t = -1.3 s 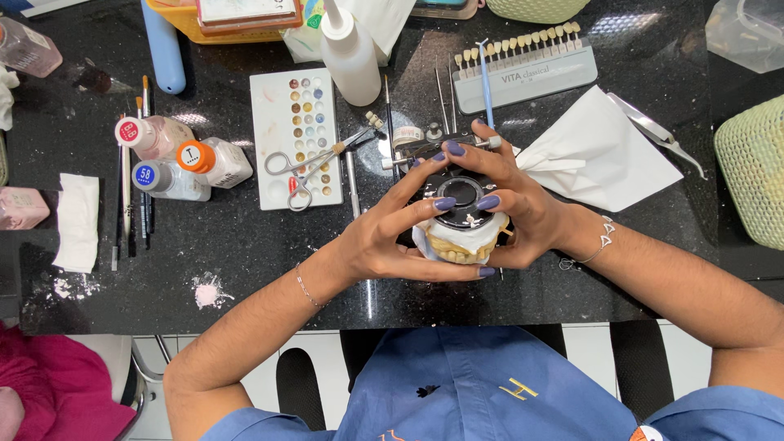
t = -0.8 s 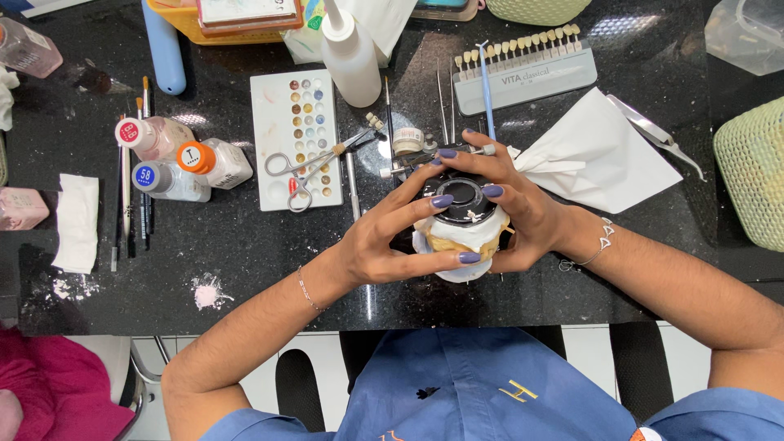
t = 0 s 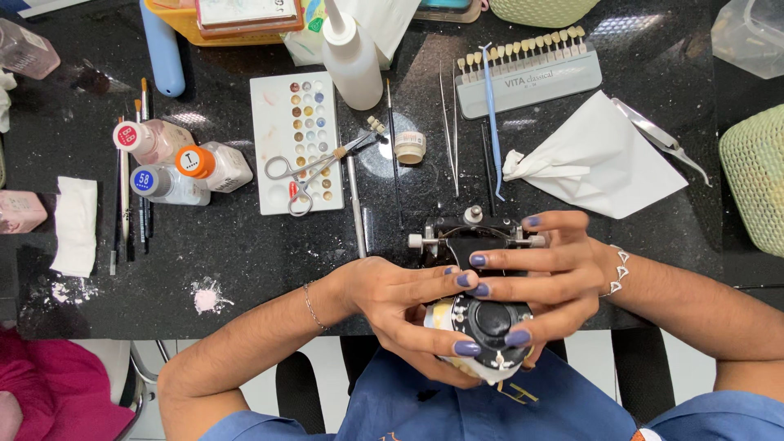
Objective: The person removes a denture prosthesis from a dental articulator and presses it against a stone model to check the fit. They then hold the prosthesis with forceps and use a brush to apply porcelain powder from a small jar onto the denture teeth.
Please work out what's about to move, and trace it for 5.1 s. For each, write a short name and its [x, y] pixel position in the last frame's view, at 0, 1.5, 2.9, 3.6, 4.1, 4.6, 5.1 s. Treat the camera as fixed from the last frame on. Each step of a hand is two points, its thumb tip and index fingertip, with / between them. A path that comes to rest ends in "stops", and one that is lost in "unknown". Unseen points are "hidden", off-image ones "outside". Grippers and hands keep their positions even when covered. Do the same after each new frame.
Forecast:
black dental articulator with stone models: [480, 300] [485, 210] [478, 231] stops
full-arch denture prosthesis: hidden [493, 139] [472, 191] [505, 105] [513, 168] [499, 187] [501, 202]
left hand: [445, 303]/[475, 362] [465, 306]/[486, 297] [446, 219]/[499, 130] [461, 147]/[478, 72] [464, 178]/[484, 155] [454, 168]/[484, 130] [447, 183]/[489, 148]
right hand: [510, 362]/[508, 331] [561, 154]/[506, 141] [504, 190]/[515, 174] [519, 131]/[542, 71] [535, 158]/[532, 138] [532, 183]/[526, 185] [535, 220]/[536, 207]

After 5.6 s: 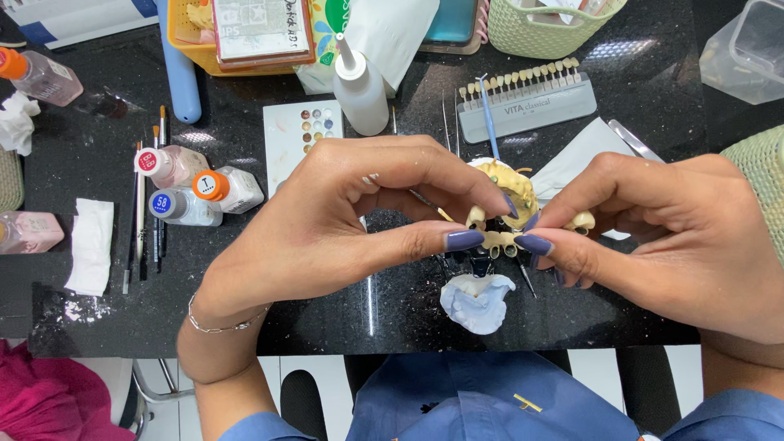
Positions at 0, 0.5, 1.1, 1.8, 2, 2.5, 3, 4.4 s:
full-arch denture prosthesis: [508, 239] [510, 244] [519, 218] [518, 183] [519, 185] [521, 194] [516, 196] [506, 220]
left hand: [452, 242]/[482, 204] [458, 228]/[490, 199] [464, 179]/[494, 162] [480, 208]/[471, 231] [478, 201]/[469, 234] [479, 210]/[477, 239] [474, 216]/[472, 221] [435, 222]/[479, 196]
right hand: [546, 240]/[543, 226] [548, 244]/[550, 222] [562, 234]/[560, 199] [546, 212]/[576, 216] [555, 219]/[577, 227] [569, 210]/[575, 234] [558, 222]/[555, 225] [559, 211]/[543, 177]

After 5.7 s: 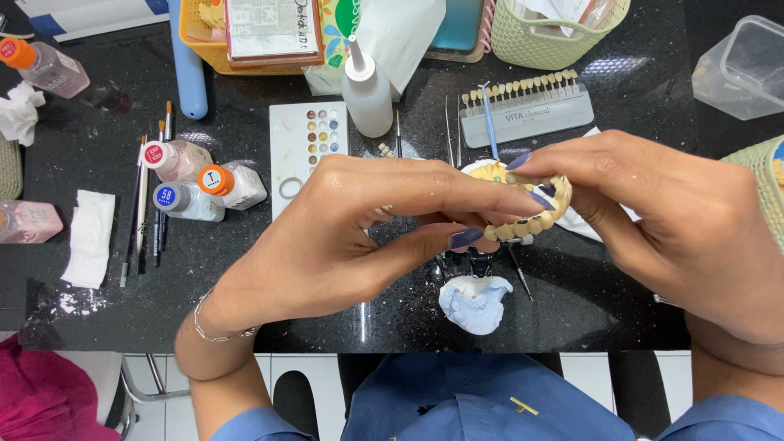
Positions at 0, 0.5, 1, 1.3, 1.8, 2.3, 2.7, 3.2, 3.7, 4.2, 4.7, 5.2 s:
full-arch denture prosthesis: [529, 220] [531, 223] [512, 163] [497, 179] [488, 180] [487, 175] stops
left hand: [454, 241]/[524, 198] [467, 243]/[523, 201] [463, 199]/[497, 131] [462, 212]/[492, 158] [466, 222]/[491, 168] [475, 172]/[498, 107] [469, 181]/[504, 147] [463, 184]/[499, 146] [463, 181]/[497, 146] [463, 186]/[497, 142] [472, 195]/[505, 140] [463, 188]/[501, 141]
right hand: [559, 183]/[535, 156] [562, 194]/[531, 160] [553, 194]/[548, 141] [534, 206]/[531, 164] [510, 200]/[527, 179] [517, 191]/[522, 173] [522, 197]/[521, 176] [506, 198]/[517, 183] [507, 193]/[515, 178] [505, 198]/[510, 176] [520, 198]/[520, 173] [523, 199]/[525, 178]

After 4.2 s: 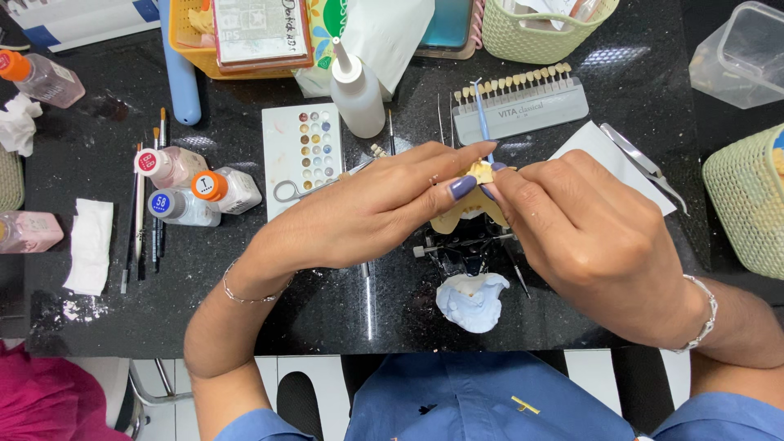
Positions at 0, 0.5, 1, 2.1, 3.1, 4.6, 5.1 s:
black dental articulator with stone models: [470, 246] [470, 246] [470, 246] [470, 246] [473, 270] [468, 278] [465, 281]
full-arch denture prosthesis: [481, 174] [481, 175] [485, 174] [483, 172] [468, 172] [471, 176] [469, 185]
left hand: [456, 188]/[491, 143] [466, 198]/[499, 140] [456, 190]/[495, 142] [461, 192]/[497, 141] [461, 217]/[486, 194] [430, 205]/[486, 228] [436, 207]/[485, 233]
right hand: [499, 199]/[503, 177] [515, 200]/[514, 175] [517, 201]/[519, 179] [505, 194]/[512, 175] [491, 172]/[505, 161] [489, 172]/[491, 163] [479, 185]/[486, 173]

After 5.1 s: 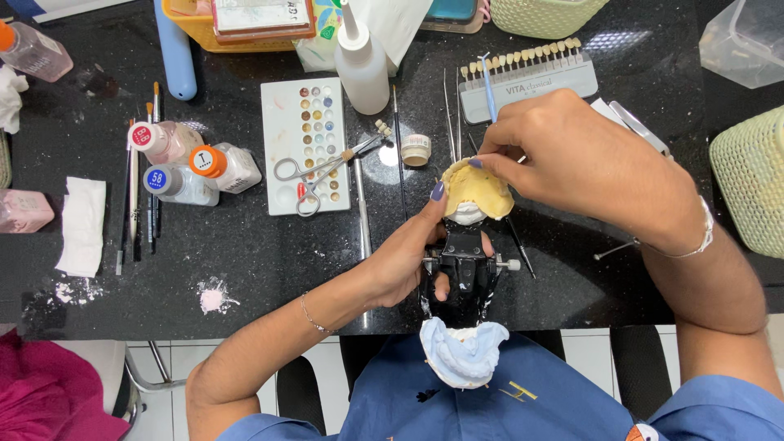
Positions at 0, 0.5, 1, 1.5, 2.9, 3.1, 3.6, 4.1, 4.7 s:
black dental articulator with stone models: [466, 263] [452, 266] [428, 243] [464, 246] [477, 277] [477, 261] [566, 154] [696, 19] [678, 8]
full-arch denture prosthesis: [470, 165] [443, 173] [391, 136] [446, 191] [485, 305] [497, 274] [524, 196] [713, 10] outside
left hand: [437, 189]/[485, 216] [406, 187]/[463, 204] [351, 165]/[424, 163] [422, 243]/[434, 180] [467, 326]/[470, 226] [474, 304]/[476, 218] [475, 227]/[446, 181] [465, 221]/[465, 213] [475, 256]/[466, 251]
right hand: [480, 165]/[488, 154] [442, 168]/[458, 124] [447, 333]/[441, 337] [504, 344]/[488, 261] [497, 336]/[488, 287] [517, 292]/[489, 284] [549, 218]/[540, 256] [660, 61]/outside [664, 48]/outside

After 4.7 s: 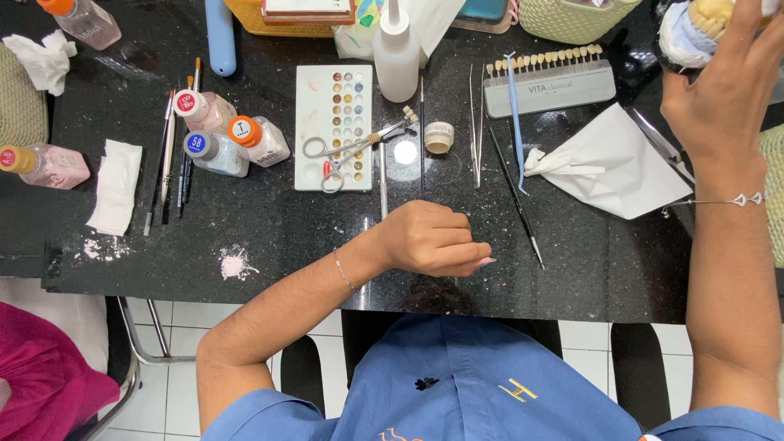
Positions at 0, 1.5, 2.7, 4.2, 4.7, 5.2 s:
black dental articulator with stone models: [704, 31] [676, 67] [671, 64] [686, 64] stops
full-arch denture prosthesis: [708, 17] hidden hidden [700, 63] stops
green woven plastic basket with dental casts: [774, 196] [774, 196] [774, 196] hidden [717, 263] [712, 253]
left hand: [487, 256]/[479, 250] [476, 268]/[470, 264] [386, 115]/[383, 108] [403, 128]/[403, 120] [429, 154]/[427, 152] [480, 263]/[468, 252]
right hand: [687, 71]/outside [642, 86]/[652, 54] [661, 74]/[661, 51] unknown

